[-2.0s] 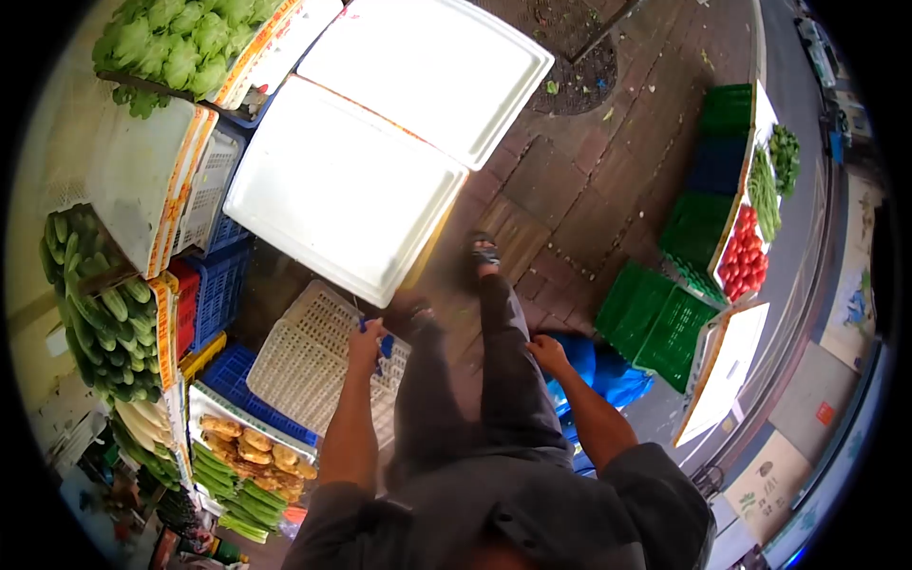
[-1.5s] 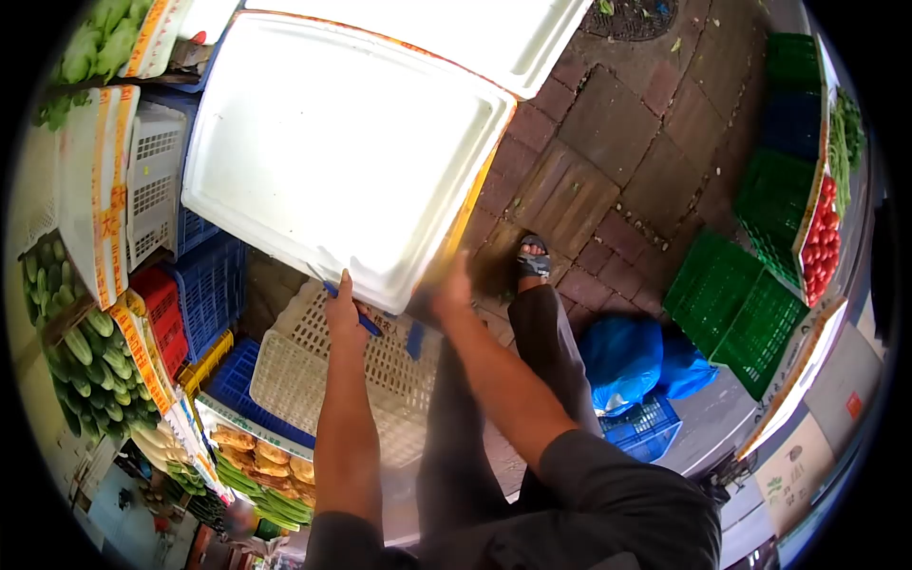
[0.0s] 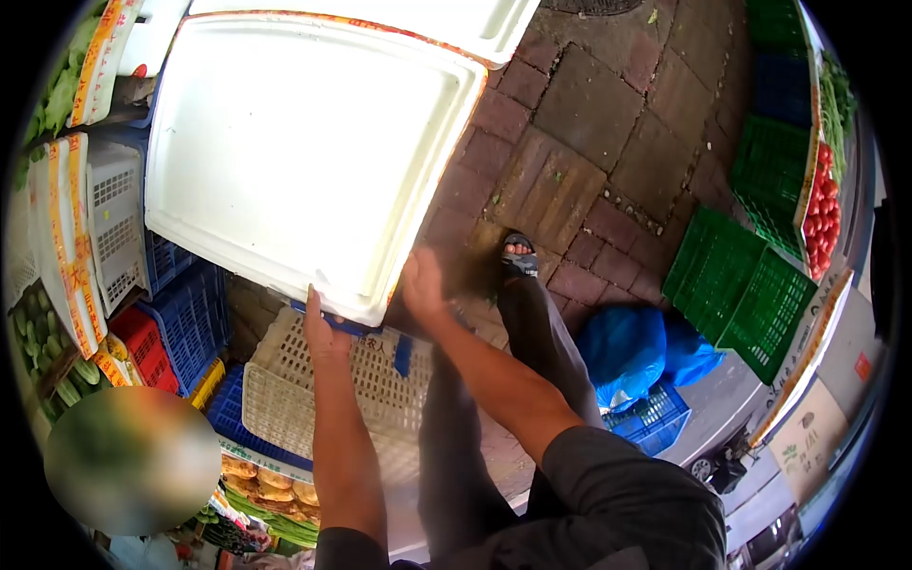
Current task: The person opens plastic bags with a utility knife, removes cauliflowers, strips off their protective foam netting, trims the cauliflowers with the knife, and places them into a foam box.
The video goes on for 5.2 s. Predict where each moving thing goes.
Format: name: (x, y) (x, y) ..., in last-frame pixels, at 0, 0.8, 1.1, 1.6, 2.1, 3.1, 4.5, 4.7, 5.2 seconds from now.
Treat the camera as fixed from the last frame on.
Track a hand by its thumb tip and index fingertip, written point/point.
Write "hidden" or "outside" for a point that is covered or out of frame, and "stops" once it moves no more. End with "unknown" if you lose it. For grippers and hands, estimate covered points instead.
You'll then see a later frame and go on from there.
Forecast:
white foam box lid: (306, 157) (268, 138) stops
beige perforated plastic crate: (342, 392) (342, 392) (342, 392) (342, 392) (347, 407) (547, 305) (612, 204) stops
blue plastic bag of cauliflowers: (621, 355) (621, 355) (621, 355) (621, 355) (621, 355) (621, 355) (617, 356) (624, 357) (635, 396)
blue-handled utility knife: (322, 316) (326, 439) (361, 481) (421, 528) (396, 538) hidden (439, 468) (449, 475) (416, 488)
left hand: (311, 287)/(324, 280) (325, 418)/(331, 420) (363, 467)/(367, 465) (422, 517)/(423, 513) (396, 529)/(395, 524) (409, 533)/(408, 529) (448, 460)/(438, 457) (462, 459)/(453, 455) (437, 479)/(427, 466)
right hand: (409, 253)/(409, 258) (573, 351)/(574, 348) (530, 394)/(529, 389) (489, 446)/(492, 446) (435, 455)/(441, 453) (696, 252)/(706, 238) (621, 402)/(616, 403) (629, 406)/(623, 408) (670, 438)/(665, 443)

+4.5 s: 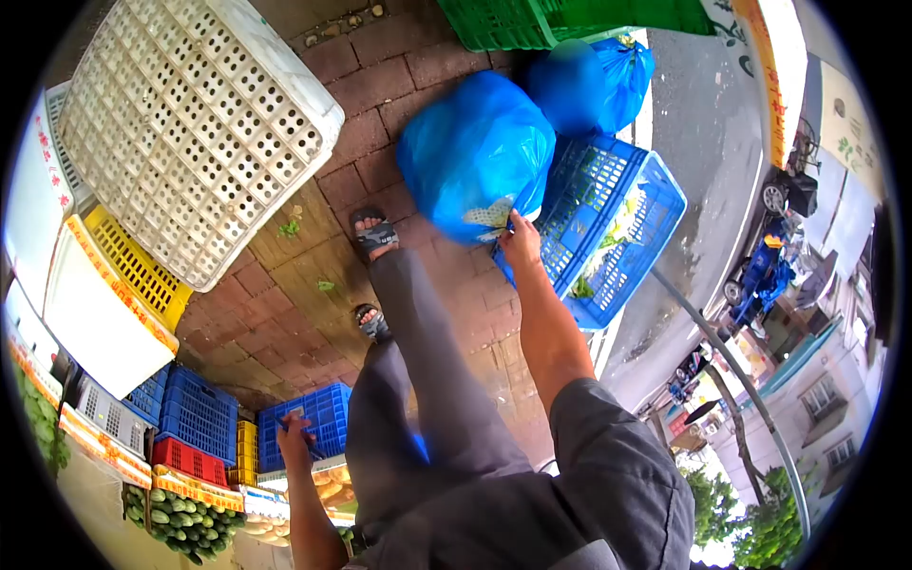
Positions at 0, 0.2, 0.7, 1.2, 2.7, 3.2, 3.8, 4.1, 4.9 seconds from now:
blue plastic bag of cauliflowers: (476, 160) (476, 155) (480, 203) (418, 387) (81, 181) (86, 174) (88, 178) stops
blue-handled utility knife: (295, 425) (289, 431) (229, 458) (185, 456) hidden hidden hidden hidden hidden
left hand: (293, 415)/(295, 413) (287, 412)/(289, 409) (227, 446)/(228, 437) (174, 444)/(180, 438) unknown
right hand: (513, 211)/(510, 217) (519, 211)/(515, 220) (574, 234)/(570, 249) outside/(498, 567) unknown

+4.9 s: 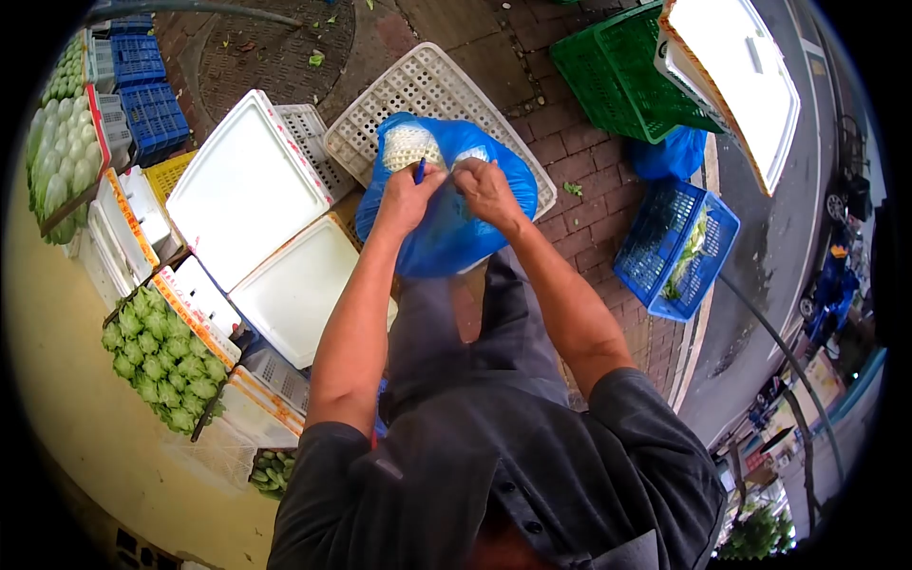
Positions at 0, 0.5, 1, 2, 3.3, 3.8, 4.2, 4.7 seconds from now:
blue-handled utility knife: (420, 171) (426, 177) (435, 171) (528, 143) (472, 166) stops
left hand: (440, 176)/(435, 177) (446, 179)/(441, 179) (440, 177)/(434, 169) (450, 174)/(435, 163) (438, 162)/(436, 163) (444, 164)/(444, 173) (453, 158)/(451, 169) (443, 161)/(445, 170)
right hand: (459, 172)/(454, 178) (464, 173)/(462, 179) (445, 184)/(448, 180) (544, 140)/(523, 152) (457, 171)/(458, 171) stops

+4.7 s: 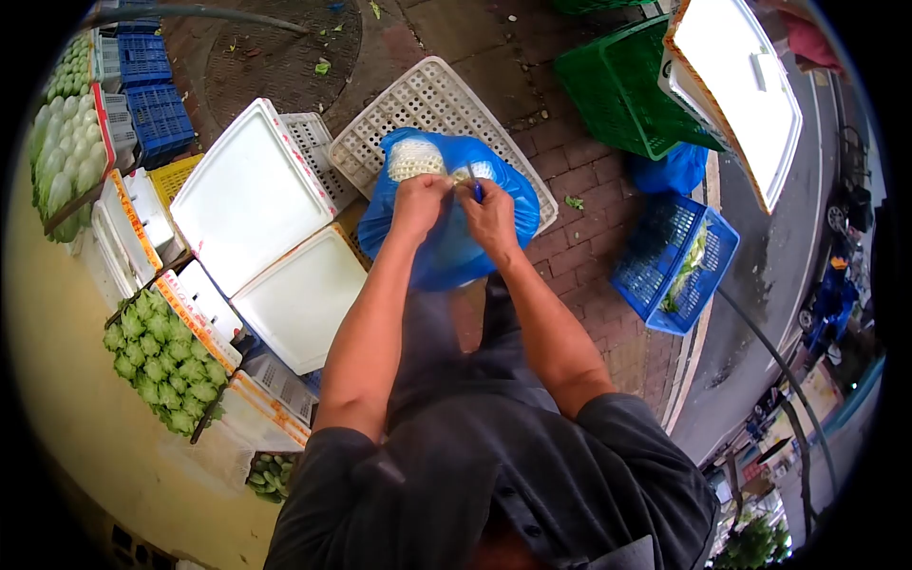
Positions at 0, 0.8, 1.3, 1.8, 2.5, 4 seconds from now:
left hand: (447, 179)/(449, 188) (443, 192)/(447, 190) (449, 199)/(449, 192) (447, 203)/(446, 194) (449, 204)/(446, 198) (451, 192)/(451, 183)

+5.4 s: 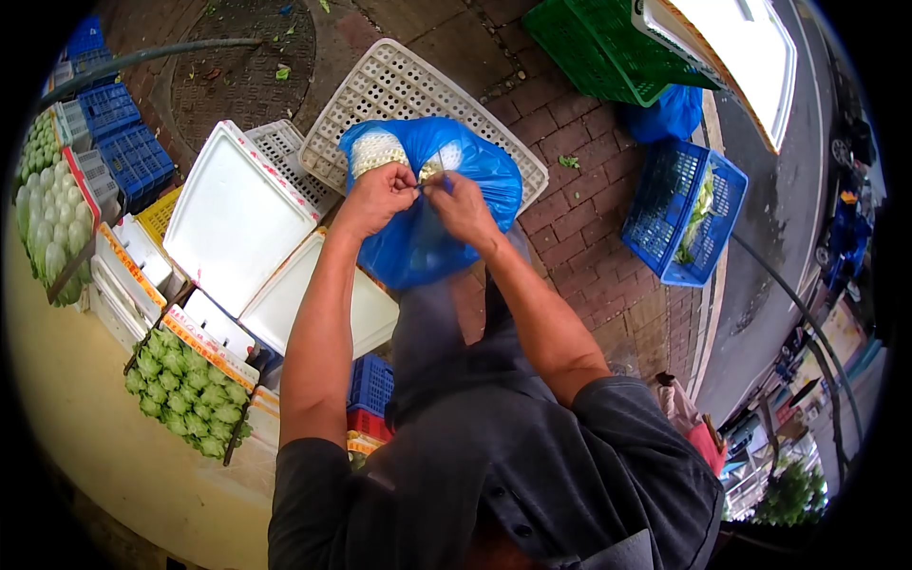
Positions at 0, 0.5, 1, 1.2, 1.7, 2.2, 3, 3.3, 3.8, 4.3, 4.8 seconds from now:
blue plastic bag of cauliflowers: (430, 197) (428, 199) (424, 205) (422, 202) (417, 205) (410, 204) (407, 210) stops
blue-handled utility knife: (445, 181) (431, 179) hidden hidden hidden hidden (424, 179) (424, 180) (422, 180) (422, 176) (436, 175)

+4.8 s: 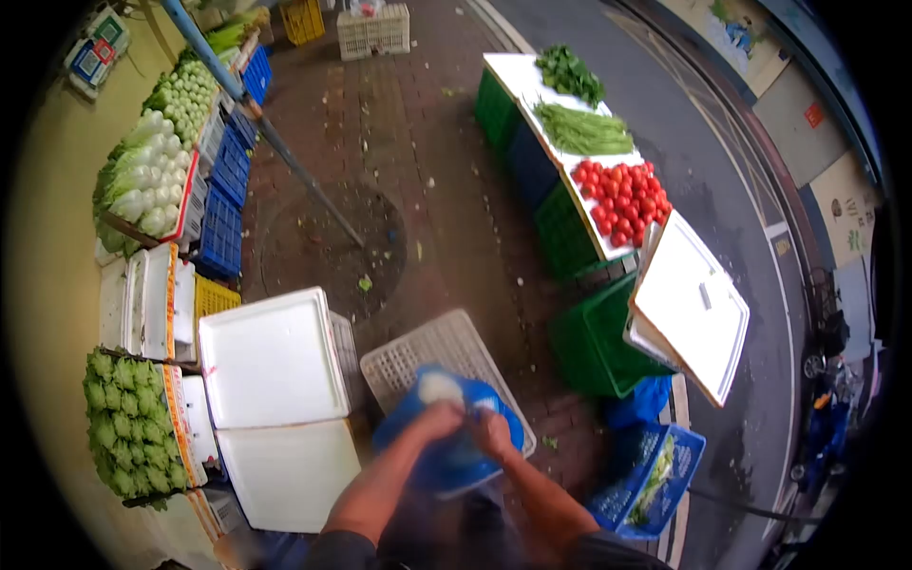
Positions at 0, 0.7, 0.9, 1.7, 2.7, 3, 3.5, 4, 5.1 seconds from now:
blue plastic bag of cauliflowers: (449, 430) (454, 427) (457, 427) (465, 425) (468, 424) (468, 425) (467, 425) (466, 426) (460, 432)
blue-handled utility knife: (480, 415) (491, 418) (492, 422) (484, 425) (489, 419) (491, 417) (490, 413) (488, 415) (474, 461)
right hand: (465, 417)/(473, 419) (477, 419)/(471, 420) (479, 424)/(474, 425) (474, 422)/(473, 424) (476, 420)/(472, 425) (477, 421)/(475, 425) (477, 417)/(478, 422) (476, 414)/(472, 418) (472, 469)/(481, 469)

